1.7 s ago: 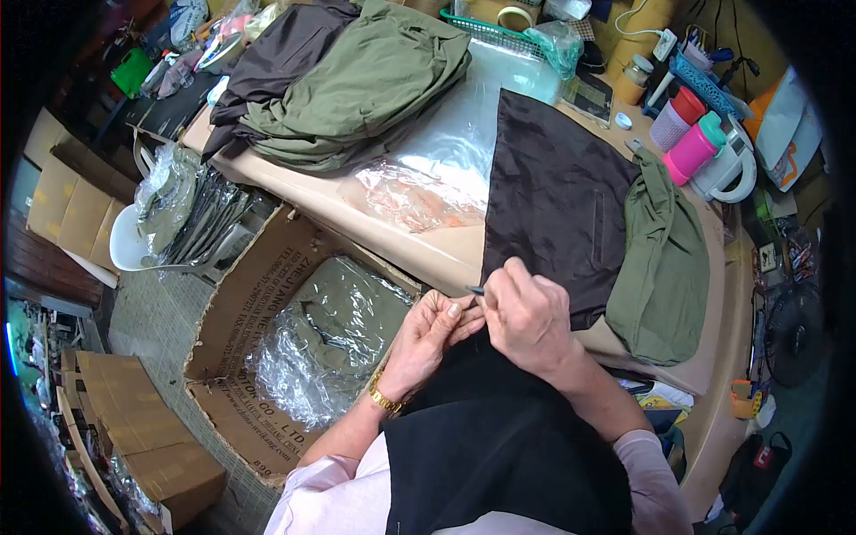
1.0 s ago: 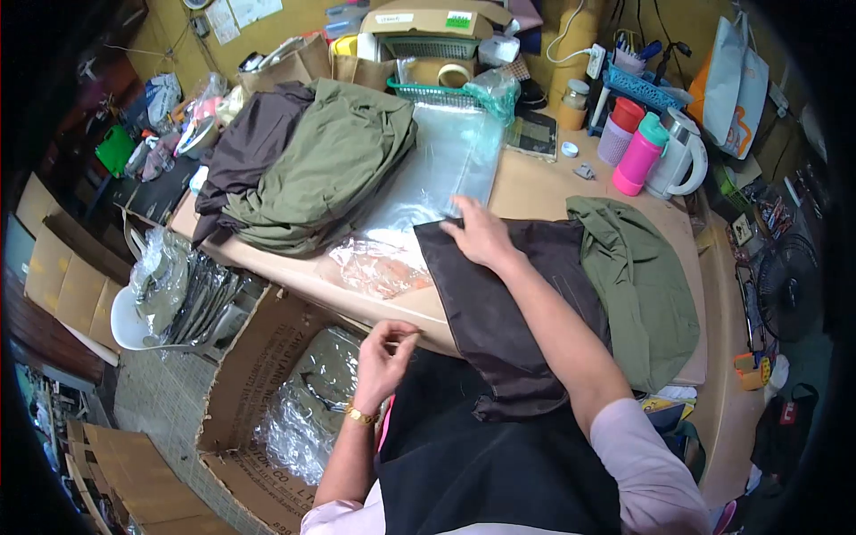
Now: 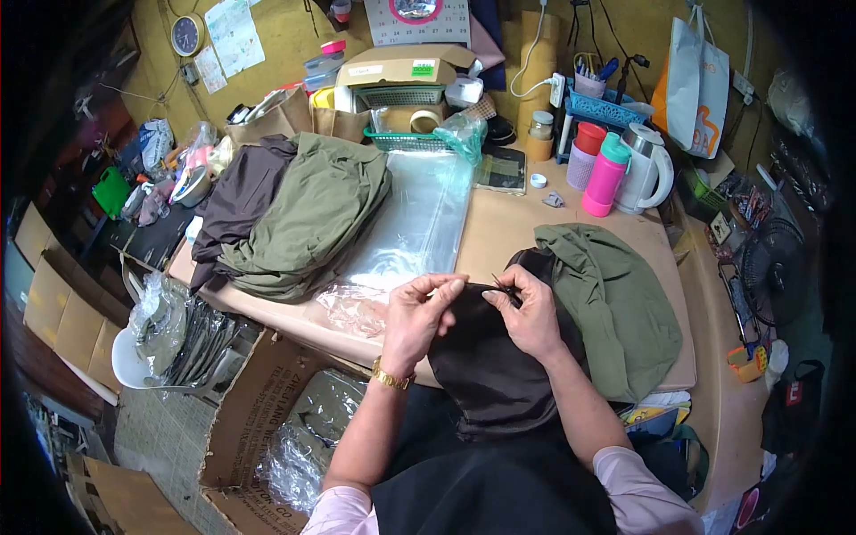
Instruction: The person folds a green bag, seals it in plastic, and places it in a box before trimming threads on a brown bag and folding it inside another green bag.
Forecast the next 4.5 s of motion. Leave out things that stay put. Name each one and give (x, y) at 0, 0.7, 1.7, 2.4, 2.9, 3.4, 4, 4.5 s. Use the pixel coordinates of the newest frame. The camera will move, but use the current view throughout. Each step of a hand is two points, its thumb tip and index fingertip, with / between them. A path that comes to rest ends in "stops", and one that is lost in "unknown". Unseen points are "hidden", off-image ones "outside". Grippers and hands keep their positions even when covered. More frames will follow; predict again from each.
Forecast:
olive green bag with dark brown lining: (551, 328) (561, 327) (578, 326) (560, 338) (556, 341) (572, 327) (556, 336) (555, 338)
black thread snips: (504, 288) (537, 284) (501, 300) (536, 283) (529, 292) (494, 297) (536, 281) (533, 285)
left hand: (459, 287)/(453, 271) (441, 299)/(433, 268) (462, 284)/(465, 295) (432, 277)/(435, 266) (466, 293)/(468, 298) (456, 284)/(471, 291) (373, 275)/(395, 278) (417, 272)/(427, 287)
right hand: (488, 287)/(502, 290) (511, 281)/(523, 289) (506, 310)/(515, 295) (503, 282)/(518, 283) (502, 286)/(516, 293) (503, 306)/(507, 289) (506, 279)/(516, 277) (508, 274)/(515, 282)

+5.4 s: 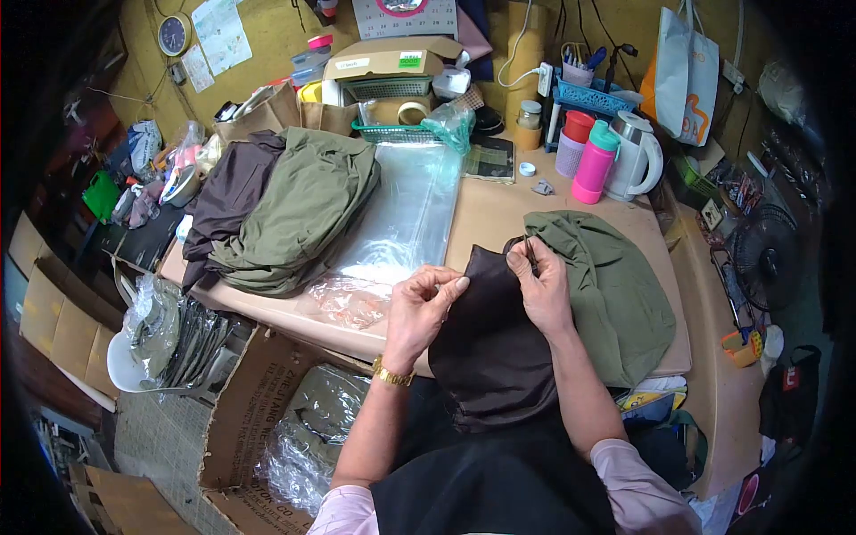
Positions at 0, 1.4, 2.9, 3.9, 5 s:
olive green bag with dark brown lining: (546, 318) (557, 310) (544, 309) (538, 306) (533, 292)
black thread snips: (530, 253) (483, 279) (559, 208) hidden hidden
left hand: (457, 276)/(456, 275) (431, 277)/(442, 289) (397, 285)/(401, 293) (417, 287)/(419, 292) (472, 328)/(454, 318)
right hand: (510, 246)/(518, 262) (488, 289)/(494, 264) (540, 201)/(535, 210) (487, 256)/(498, 229) (491, 234)/(498, 230)

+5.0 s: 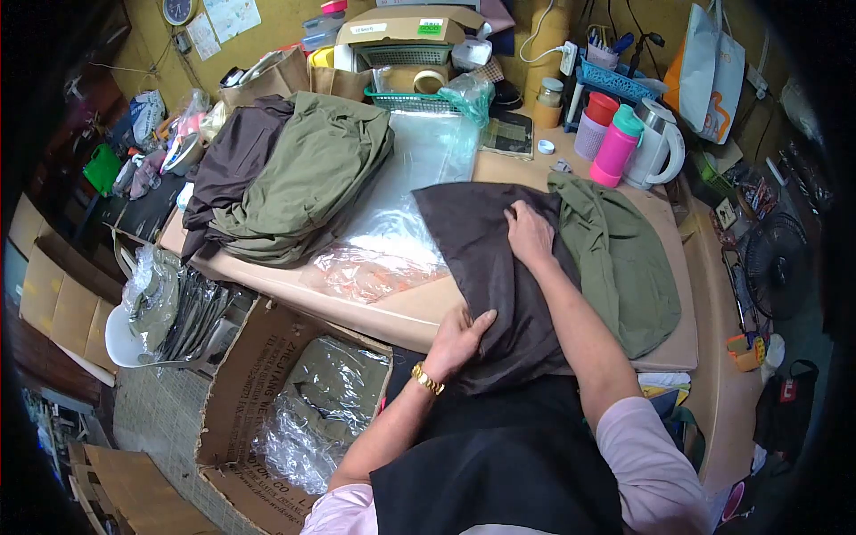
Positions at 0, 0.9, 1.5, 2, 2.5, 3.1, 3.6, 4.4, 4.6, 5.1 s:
olive green bag with dark brown lining: (551, 274) (560, 265) (559, 280) (478, 269) (459, 275) (457, 187) (482, 267) (474, 303) stops
black thread snips: hidden (461, 274) (548, 236) (608, 209) (590, 227) stops
left hand: (488, 308)/(468, 296) (428, 359)/(435, 386) (426, 335)/(432, 337) (445, 291)/(429, 265) (416, 264)/(407, 254) (412, 302)/(394, 248) (539, 346)/(534, 335) (536, 271)/(525, 254) (526, 260)/(516, 259) (285, 250)/(312, 229)
right hand: (509, 210)/(517, 207) (469, 278)/(477, 266) (442, 245)/(447, 245) (593, 209)/(598, 206) (452, 216)/(449, 200) (600, 125)/(574, 116) (589, 299)/(594, 286) (570, 385)/(554, 376) (571, 385)/(556, 376) (570, 375)/(561, 362)

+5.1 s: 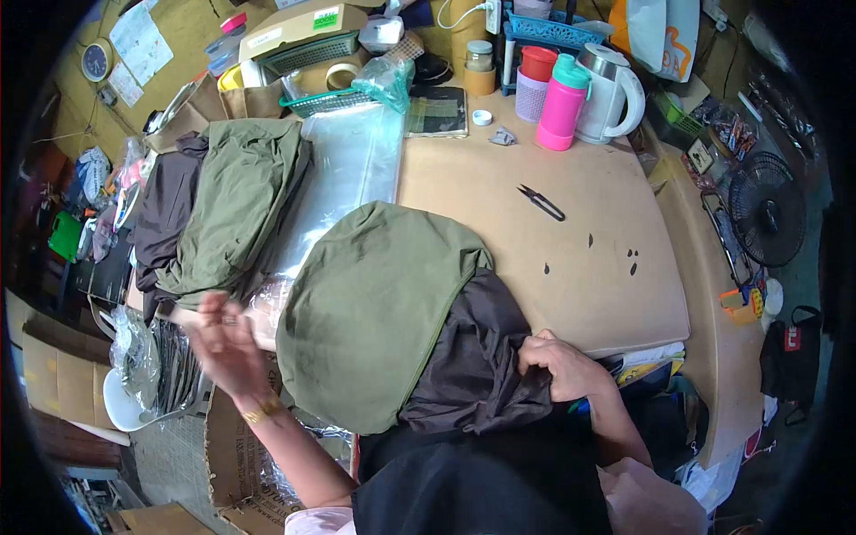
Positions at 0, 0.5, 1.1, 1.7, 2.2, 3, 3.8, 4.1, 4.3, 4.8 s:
olive green bag with dark brown lining: (408, 325) (433, 334) (402, 342) (390, 330) (368, 325) (461, 231) (407, 318) (668, 367) (608, 449) (511, 414)
left hand: (200, 324)/(221, 293) (412, 320)/(405, 316) (387, 328)/(381, 326) (312, 324)/(322, 325) (276, 364)/(284, 366) (418, 377)/(409, 387) (593, 389)/(616, 365) (243, 376)/(244, 326) (335, 315)/(380, 246) (413, 289)/(477, 296)
right hand: (537, 385)/(524, 373) (519, 345)/(498, 314) (406, 343)/(397, 294) (426, 289)/(403, 286) (433, 277)/(437, 270) (399, 223)/(372, 205) (461, 379)/(431, 348) (539, 461)/(492, 444) (478, 436)/(426, 406) (438, 445)/(400, 417)

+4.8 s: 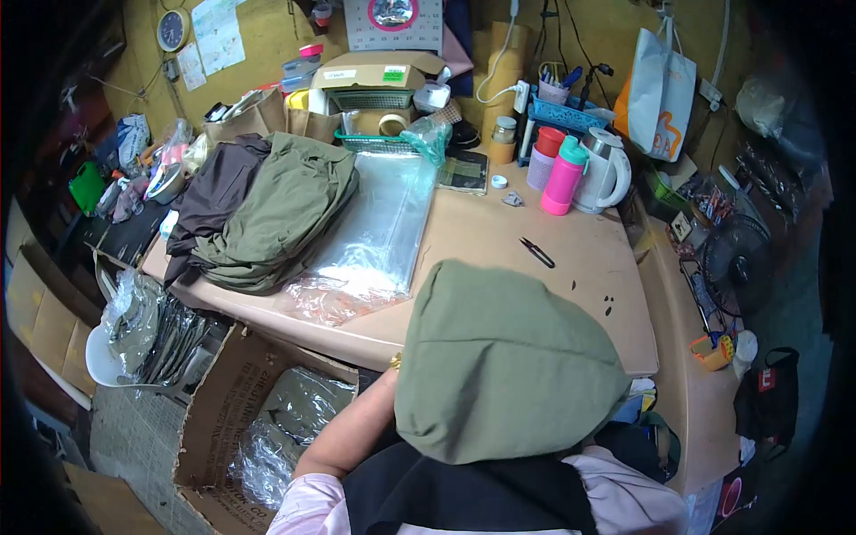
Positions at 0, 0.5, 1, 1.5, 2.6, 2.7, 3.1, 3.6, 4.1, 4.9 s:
olive green bag with dark brown lining: (506, 364) (506, 358) (514, 332) (544, 315) (553, 270) (483, 258) (419, 269) (427, 84) (461, 164) (447, 269)
left hand: (445, 272)/(484, 293) (477, 292)/(491, 291) (523, 245)/(535, 224) (463, 227)/(457, 246) (554, 276)/(578, 195) (473, 231)/(479, 211) (339, 242)/(383, 218) (242, 205)/(246, 180) (289, 169)/(296, 142) (459, 368)/(467, 344)
right hand: (456, 365)/(436, 331) (505, 395)/(483, 365) (493, 313)/(470, 272) (508, 339)/(488, 302) (527, 231)/(490, 186) (502, 248)/(479, 225) (506, 208)/(508, 180) (590, 145)/(569, 111) (604, 147)/(584, 113) (540, 234)/(542, 235)

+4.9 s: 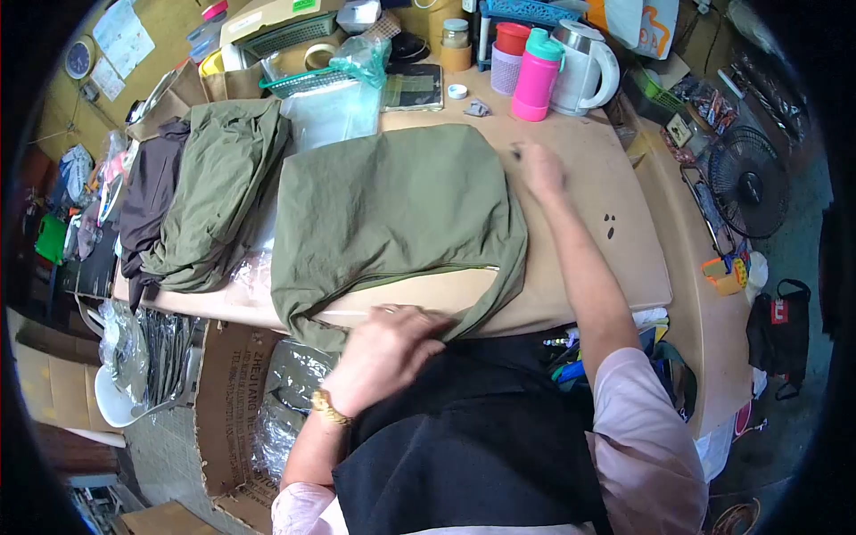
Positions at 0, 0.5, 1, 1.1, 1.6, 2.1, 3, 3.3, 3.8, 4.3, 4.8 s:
olive green bag with dark brown lining: (395, 221) (426, 220) (458, 202) (441, 214) (433, 221) (426, 230) (427, 209) (433, 204) (460, 230) stops
left hand: (434, 348)/(438, 316) (387, 304)/(387, 277) (331, 259)/(343, 225) (348, 267)/(329, 238) (377, 303)/(366, 308) (385, 264)/(376, 266) (384, 259)/(386, 248) (388, 255)/(388, 244) (431, 289)/(418, 267) (461, 279)/(455, 274) (459, 295)/(457, 282)
right hand: (516, 148)/(518, 148) (568, 173)/(553, 163) (348, 143)/(346, 137) (383, 123)/(381, 116) (528, 135)/(529, 127) (486, 268)/(491, 261) (483, 242)/(484, 235) (419, 278)/(423, 249) (487, 298)/(501, 271) (475, 313)/(475, 280) (470, 324)/(469, 300)

